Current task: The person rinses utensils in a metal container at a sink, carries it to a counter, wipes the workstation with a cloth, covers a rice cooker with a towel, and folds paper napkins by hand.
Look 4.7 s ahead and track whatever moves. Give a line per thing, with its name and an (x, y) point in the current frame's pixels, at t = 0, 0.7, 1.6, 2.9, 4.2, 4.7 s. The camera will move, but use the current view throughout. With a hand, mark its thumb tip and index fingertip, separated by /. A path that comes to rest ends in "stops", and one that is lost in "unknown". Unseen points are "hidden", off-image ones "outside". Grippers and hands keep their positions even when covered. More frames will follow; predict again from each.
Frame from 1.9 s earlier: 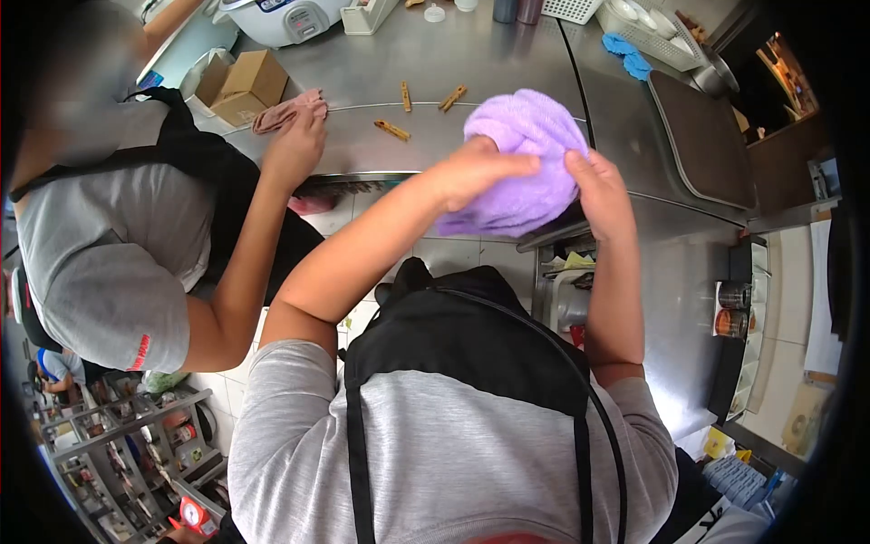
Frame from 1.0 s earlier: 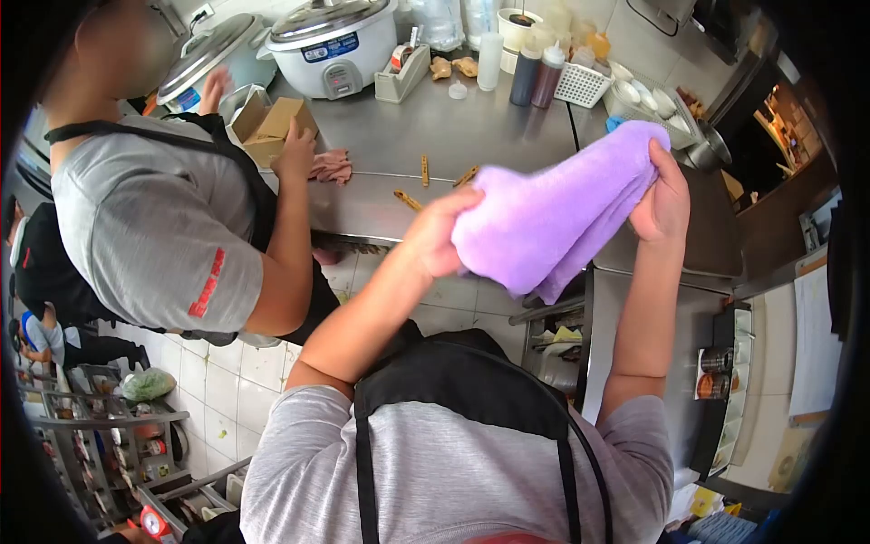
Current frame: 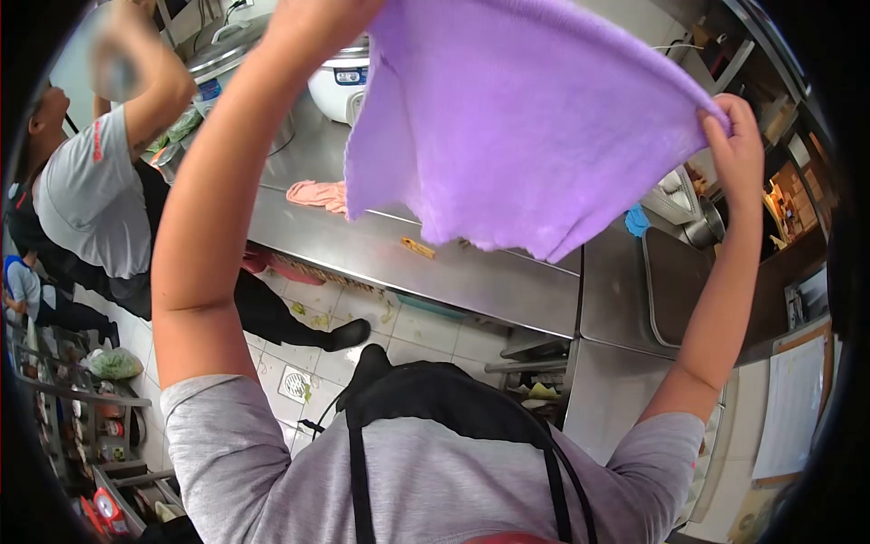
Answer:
purple towel: (517, 122) (381, 15) (368, 41) (344, 18) stops
wooden clothespin: (472, 235) (472, 235) (472, 235) (473, 236) (486, 249) (486, 249)
left hand: outside outside (293, 57)/(299, 59) (408, 244)/(417, 228) (338, 318)/(339, 312) (318, 311)/(321, 304)
right hand: (706, 113)/(710, 111) outside (381, 50)/(401, 66) (486, 233)/(478, 223) (499, 297)/(506, 281) (474, 305)/(485, 288)

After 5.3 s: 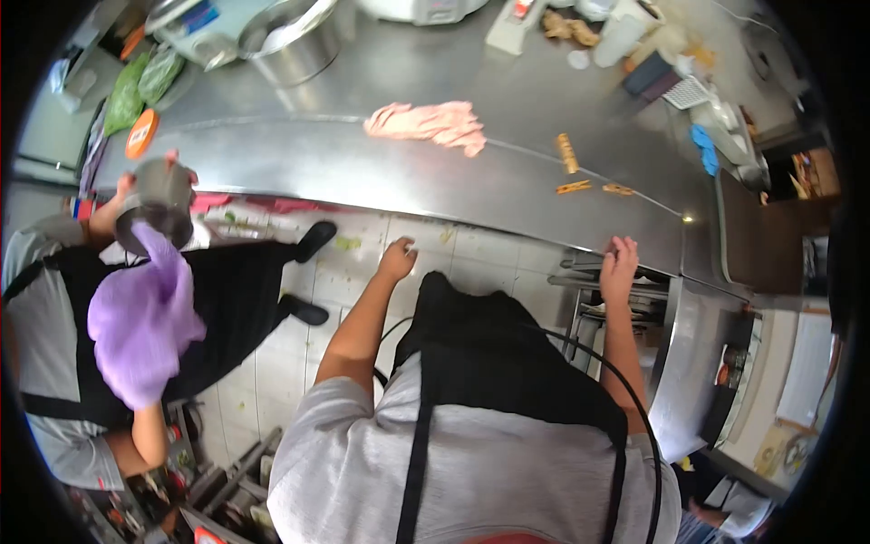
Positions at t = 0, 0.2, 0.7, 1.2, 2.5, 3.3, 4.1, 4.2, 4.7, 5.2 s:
left hand: (415, 252)/(412, 241) (419, 251)/(415, 240) (430, 255)/(428, 244) (513, 273)/(520, 260) (563, 216)/(567, 203) (642, 194)/(644, 187) (567, 117)/(563, 110) (572, 138)/(570, 133) (583, 271)/(588, 260) (574, 282)/(580, 278)
right hand: (610, 256)/(617, 239) (610, 257)/(617, 241) (608, 258)/(620, 241) (628, 265)/(634, 252) (661, 320)/(671, 324) (666, 315)/(678, 322) (664, 315)/(676, 322) (665, 316)/(676, 322) (579, 288)/(585, 280) (588, 302)/(601, 299)

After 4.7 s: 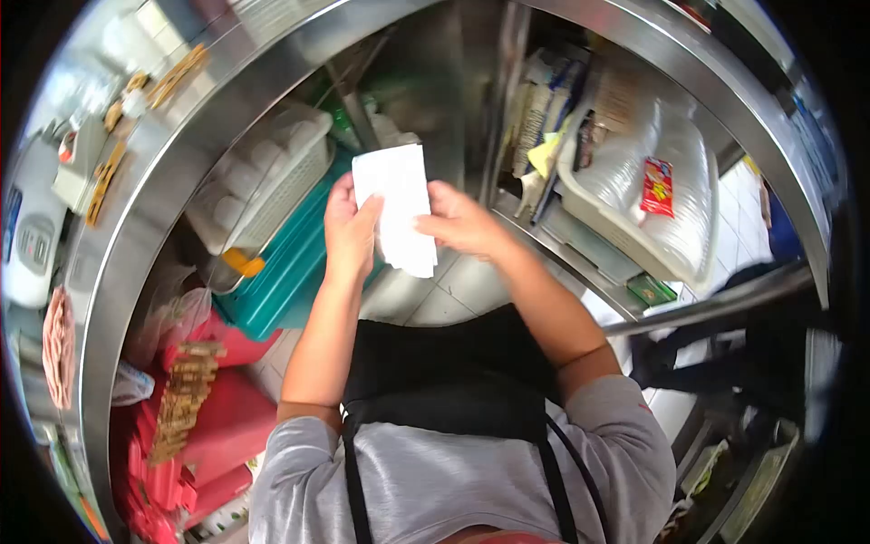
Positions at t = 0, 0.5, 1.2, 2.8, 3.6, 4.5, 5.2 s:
white paper napkins: (396, 207) (424, 218) (434, 243) hidden outside (398, 225) (395, 248)
left hand: (381, 194)/(371, 174) (408, 223)/(406, 206) (416, 238)/(417, 219) (177, 185)/(175, 184) (261, 242)/(254, 228) (388, 244)/(395, 238) (376, 232)/(390, 228)
right hand: (415, 217)/(412, 197) (461, 208)/(467, 173) (440, 225)/(439, 216) outside outside (401, 226)/(387, 215) (419, 226)/(395, 202)

